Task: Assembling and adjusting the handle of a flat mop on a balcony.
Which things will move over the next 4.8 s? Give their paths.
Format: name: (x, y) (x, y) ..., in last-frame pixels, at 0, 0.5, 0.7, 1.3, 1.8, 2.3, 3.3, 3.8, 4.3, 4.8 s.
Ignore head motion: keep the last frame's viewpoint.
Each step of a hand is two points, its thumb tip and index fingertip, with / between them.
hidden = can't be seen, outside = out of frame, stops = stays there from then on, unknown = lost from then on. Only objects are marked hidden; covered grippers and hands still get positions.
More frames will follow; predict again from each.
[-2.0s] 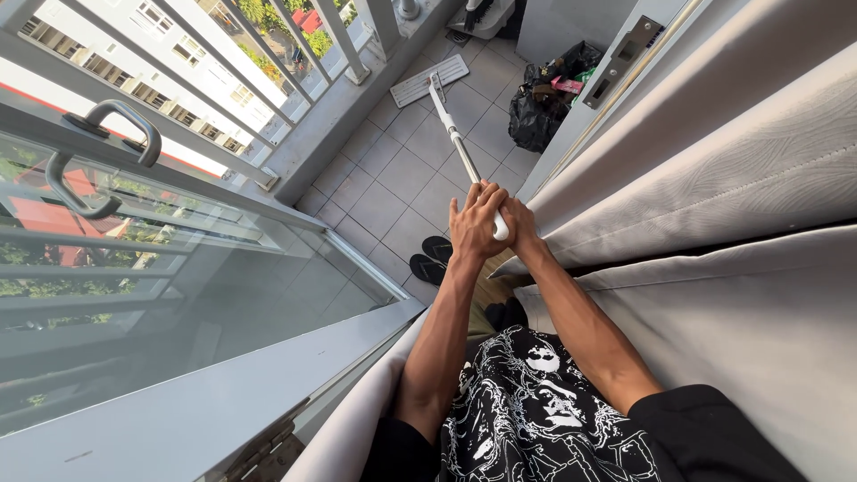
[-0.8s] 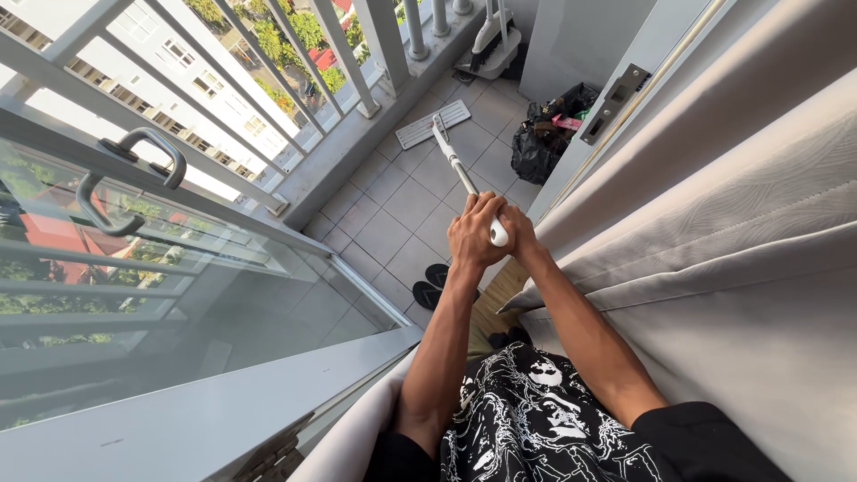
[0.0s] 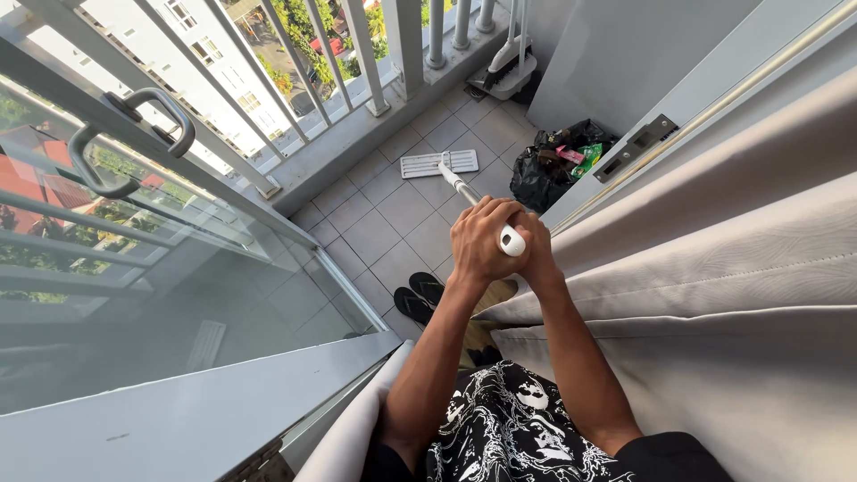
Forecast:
white flat mop: (461, 186) (454, 170) (455, 171) (467, 191) (458, 171) (456, 171) (461, 176) (464, 179) (464, 196) (459, 178)
left hand: (525, 231)/(518, 211) (499, 231)/(499, 213) (499, 235)/(498, 216) (530, 231)/(521, 211) (507, 221)/(503, 203) (499, 238)/(498, 220) (509, 253)/(509, 229) (510, 269)/(513, 243) (520, 263)/(522, 235) (502, 261)/(500, 232)
right hand: (491, 233)/(503, 221) (477, 229)/(487, 220) (476, 228)/(486, 222) (494, 235)/(508, 215) (476, 220)/(488, 214) (474, 230)/(481, 224) (487, 241)/(486, 239) (493, 248)/(493, 249) (484, 264)/(490, 245) (478, 232)/(468, 219)

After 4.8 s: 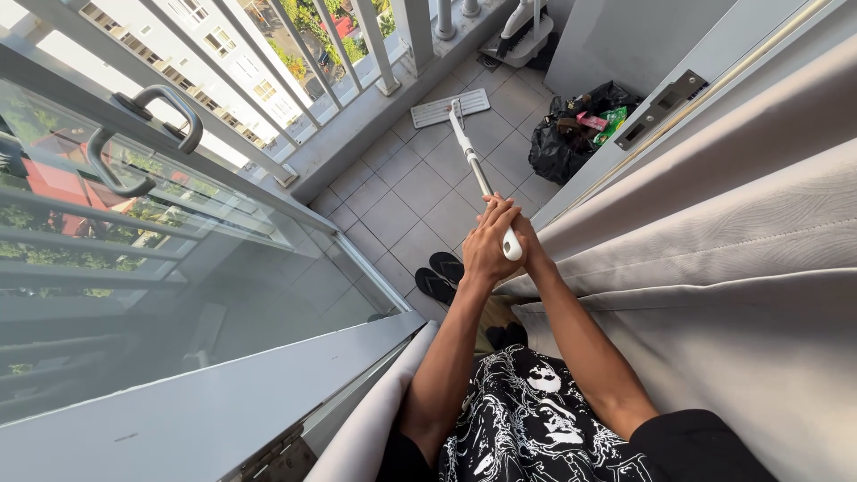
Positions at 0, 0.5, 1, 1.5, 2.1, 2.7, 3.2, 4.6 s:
white flat mop: (471, 155) (472, 170) (474, 170) (472, 154) (474, 165) (494, 217) (496, 264) (506, 133)
left hand: (519, 239)/(516, 209) (529, 231)/(519, 196) (531, 222)/(527, 189) (521, 238)/(519, 204) (517, 254)/(511, 215) (539, 322)/(532, 270) (538, 375)/(532, 319) (542, 223)/(539, 182)
right hand: (493, 210)/(483, 197) (494, 209)/(489, 200) (494, 218)/(497, 214) (489, 213)/(485, 195) (483, 228)/(493, 228) (501, 283)/(509, 275) (505, 342)/(508, 327) (515, 197)/(510, 189)

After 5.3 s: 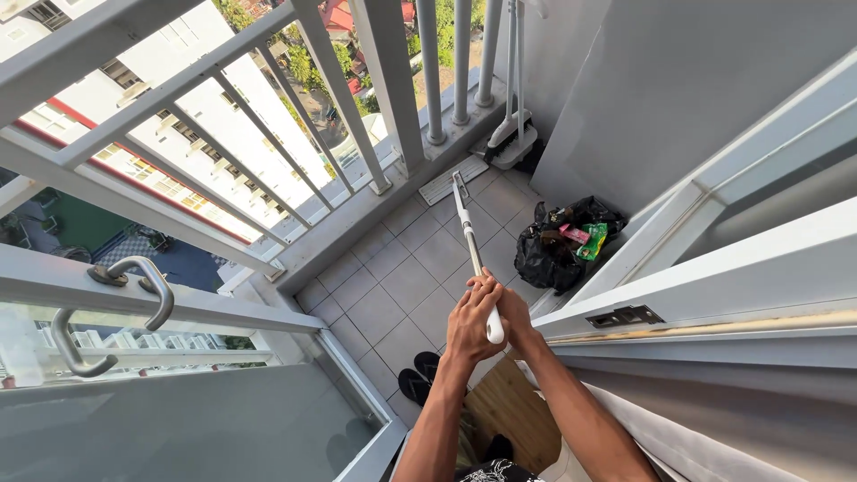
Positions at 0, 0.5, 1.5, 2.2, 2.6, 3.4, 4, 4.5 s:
white flat mop: (467, 228) (474, 266) (489, 370) (463, 443) (463, 425) (446, 376) (447, 386) (432, 453)
left hand: (501, 321)/(496, 284) (507, 351)/(507, 312) (535, 479)/(531, 431) outside outside (474, 461)/(475, 414) outside/(473, 445) outside
right hand: (476, 289)/(472, 284) (478, 314)/(483, 315) (511, 430)/(504, 426) outside outside (442, 428)/(455, 393) (442, 445)/(450, 431) outside/(423, 479)

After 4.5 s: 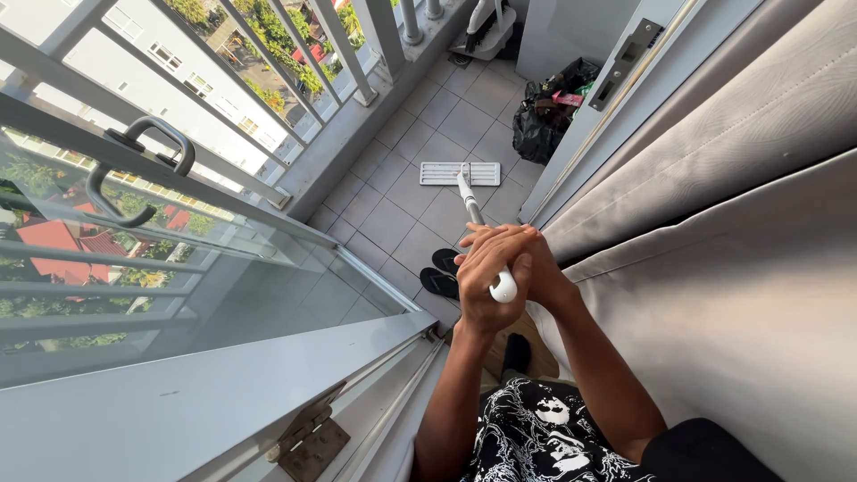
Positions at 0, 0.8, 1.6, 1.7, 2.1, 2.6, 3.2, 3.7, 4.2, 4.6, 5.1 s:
white flat mop: (470, 202) (470, 171) (470, 189) (472, 188) (471, 185) (471, 179) (460, 153) (462, 160) (466, 160) (459, 155) (465, 152)
left hand: (531, 256)/(533, 235) (514, 234)/(518, 214) (521, 243)/(522, 233) (524, 241)/(524, 233) (528, 235)/(524, 231) (503, 229)/(499, 210) (489, 234)/(473, 210) (485, 232)/(472, 213) (501, 225)/(480, 207) (489, 218)/(474, 193) (498, 222)/(493, 196)
right hand: (473, 267)/(466, 248) (477, 228)/(474, 204) (486, 231)/(489, 231) (487, 235)/(489, 232) (536, 241)/(506, 197) (465, 239)/(454, 224) (473, 223)/(444, 210) (469, 247)/(473, 225) (481, 242)/(494, 246) (467, 248)/(475, 233) (490, 227)/(483, 219)

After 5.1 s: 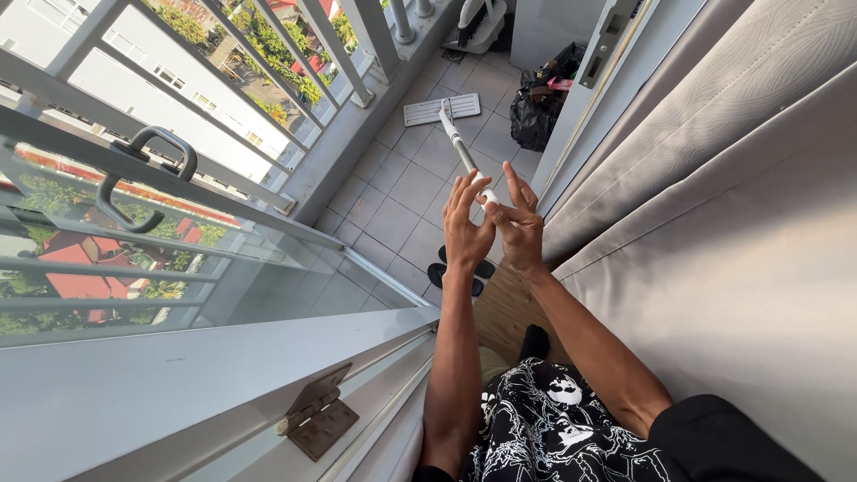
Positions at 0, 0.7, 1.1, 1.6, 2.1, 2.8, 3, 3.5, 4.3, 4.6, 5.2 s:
white flat mop: (457, 139) (456, 168) (448, 138) (452, 136) (462, 155) (457, 170) (453, 157) (452, 132) (464, 139) (468, 153) (461, 147)
left hand: (495, 206)/(488, 181) (499, 224)/(510, 189) (488, 202)/(487, 180) (491, 209)/(481, 193) (508, 202)/(501, 181) (504, 224)/(499, 185) (496, 212)/(494, 182) (489, 203)/(466, 180) (509, 203)/(493, 176) (496, 208)/(497, 170) (493, 193)/(474, 161)
right hand: (486, 211)/(480, 204) (473, 224)/(470, 212) (477, 209)/(478, 177) (484, 217)/(490, 184) (486, 214)/(481, 207) (479, 230)/(479, 232) (477, 217)/(471, 207) (481, 213)/(486, 180) (496, 205)/(493, 194) (500, 212)/(492, 204) (485, 202)/(481, 206)

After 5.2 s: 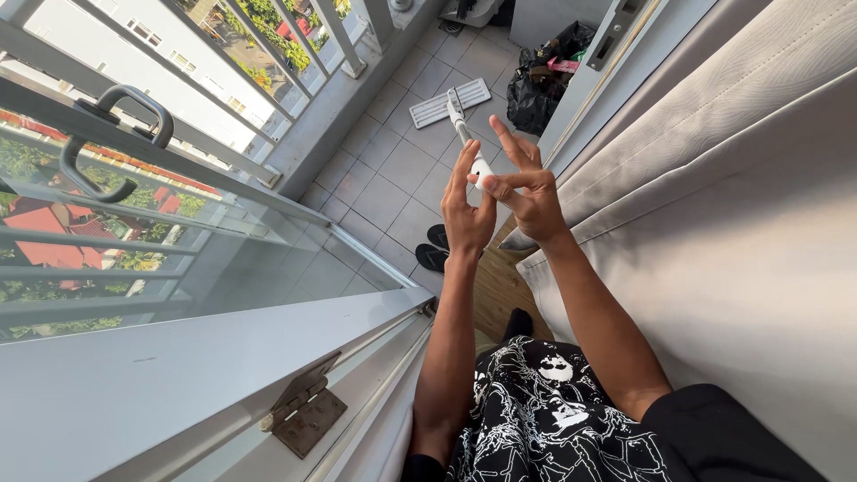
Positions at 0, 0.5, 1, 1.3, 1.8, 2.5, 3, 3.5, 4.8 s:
white flat mop: (461, 127) (453, 104) (466, 109) (476, 123) (465, 145) (465, 153) (462, 129) (461, 120) (453, 130)
left hand: (491, 177)/(474, 143) (486, 186)/(472, 153) (508, 212)/(498, 168) (511, 201)/(492, 159) (512, 178)/(496, 151) (509, 188)/(495, 188) (496, 176)/(493, 170) (493, 179)/(485, 175) (484, 172)/(479, 168)
right hand: (484, 187)/(479, 190) (478, 177)/(472, 175) (511, 181)/(503, 175) (527, 177)/(513, 170) (480, 211)/(471, 201) (482, 222)/(472, 207) (481, 207)/(472, 204) (479, 206)/(471, 200) (478, 214)/(468, 197)

